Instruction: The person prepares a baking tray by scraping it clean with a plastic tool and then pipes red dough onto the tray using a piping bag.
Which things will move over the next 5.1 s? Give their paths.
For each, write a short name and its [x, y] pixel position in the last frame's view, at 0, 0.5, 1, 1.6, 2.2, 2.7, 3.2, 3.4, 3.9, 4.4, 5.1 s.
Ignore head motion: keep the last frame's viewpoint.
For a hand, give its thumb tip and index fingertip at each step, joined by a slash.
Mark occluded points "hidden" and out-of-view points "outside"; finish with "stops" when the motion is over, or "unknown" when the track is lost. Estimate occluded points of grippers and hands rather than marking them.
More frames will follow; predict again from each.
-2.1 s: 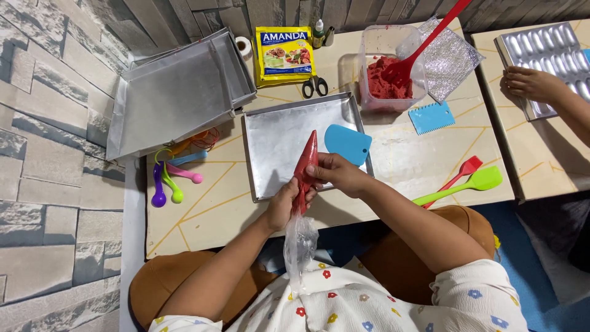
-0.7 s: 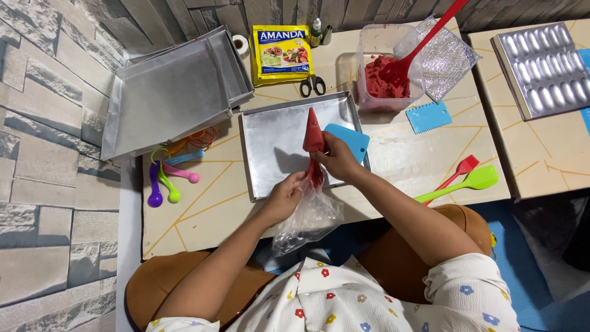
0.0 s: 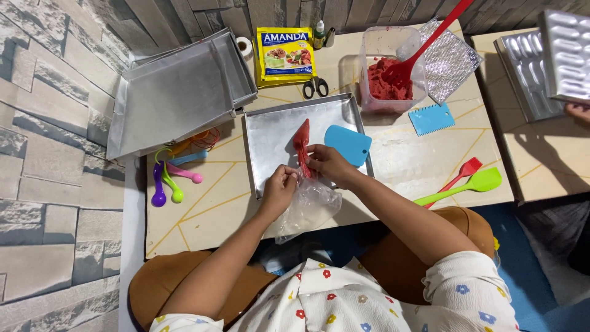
clear piping bag with red dough: [305, 173] [310, 172] [315, 170] [293, 182] [288, 173] [294, 165] [294, 162] [301, 163] [306, 163] [304, 157] [300, 156]
rounded blue plastic scraper: [348, 144] [348, 144] [348, 144] [348, 144] [348, 144] [348, 144] [338, 146] [338, 145] [325, 147] [306, 173] [298, 171]
left hand: [293, 175]/[298, 174] [294, 181]/[295, 182] [292, 188]/[295, 186] [291, 164]/[280, 150] [269, 150]/[252, 141] [292, 169]/[279, 139] [295, 170]/[292, 135] [299, 172]/[306, 138] [320, 224]/[316, 182] [307, 201]/[307, 200] [305, 203]/[309, 196]
right hand: [303, 162]/[301, 154] [319, 163]/[318, 157] [326, 157]/[320, 152] [298, 175]/[293, 171] [301, 179]/[302, 169] [324, 167]/[324, 162] [341, 156]/[339, 140] [345, 158]/[346, 131] [329, 154]/[326, 146] [314, 171]/[310, 169] [308, 169]/[307, 168]

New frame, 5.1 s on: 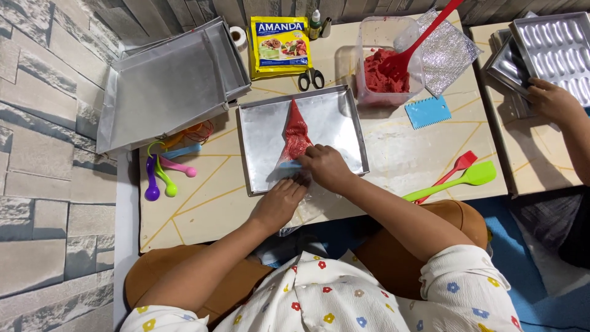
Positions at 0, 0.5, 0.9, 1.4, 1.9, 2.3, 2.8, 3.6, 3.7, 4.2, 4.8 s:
rounded blue plastic scraper: [293, 165] [303, 141] [296, 158] [291, 160] [305, 137] [297, 154] [293, 166] [289, 152] [289, 150] [299, 149] [298, 150]
left hand: [301, 197]/[305, 190] [286, 176]/[267, 160] [298, 182]/[297, 189] [298, 196]/[301, 190] [285, 189]/[278, 168] [315, 190]/[310, 186] [309, 197]/[317, 199] [320, 202]/[317, 208] [321, 204]/[317, 209] [320, 210]/[321, 207] [322, 201]/[318, 208]
right hand: [304, 162]/[303, 162] [311, 149]/[307, 143] [306, 158]/[301, 157] [306, 156]/[302, 155] [313, 148]/[311, 143] [312, 159]/[307, 154] [305, 166]/[304, 165] [300, 150]/[302, 152] [301, 148]/[301, 149] [310, 156]/[306, 149] [312, 150]/[310, 151]

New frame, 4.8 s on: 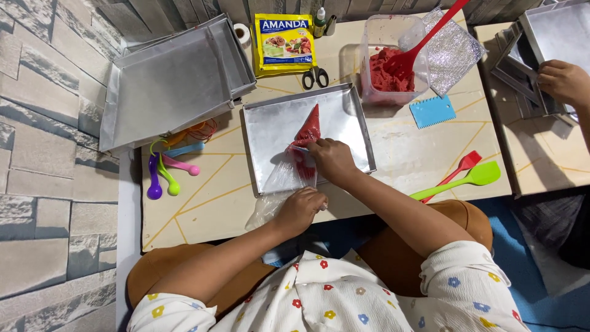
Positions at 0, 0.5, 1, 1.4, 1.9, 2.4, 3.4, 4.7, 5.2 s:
clear piping bag with red dough: [301, 159] [303, 157] [303, 158] [307, 147] [303, 143] [306, 158] [308, 158] [310, 135] [311, 136]
rounded blue plastic scraper: [302, 149] [303, 142] [301, 140] [291, 170] [291, 160] [300, 144] [295, 143] [297, 162] [347, 136]
left hand: [326, 201]/[321, 208] [330, 212]/[327, 213] [289, 177]/[279, 169] [295, 186]/[292, 189] [300, 192]/[299, 193] [294, 196]/[294, 196] [291, 190]/[293, 187] [307, 193]/[305, 190] [294, 163]/[304, 145]
right hand: [315, 150]/[313, 150] [316, 144]/[313, 143] [309, 147]/[309, 141] [305, 166]/[300, 162] [304, 157]/[301, 154] [313, 149]/[311, 147] [309, 143]/[305, 141] [314, 168]/[307, 159] [349, 143]/[350, 114]

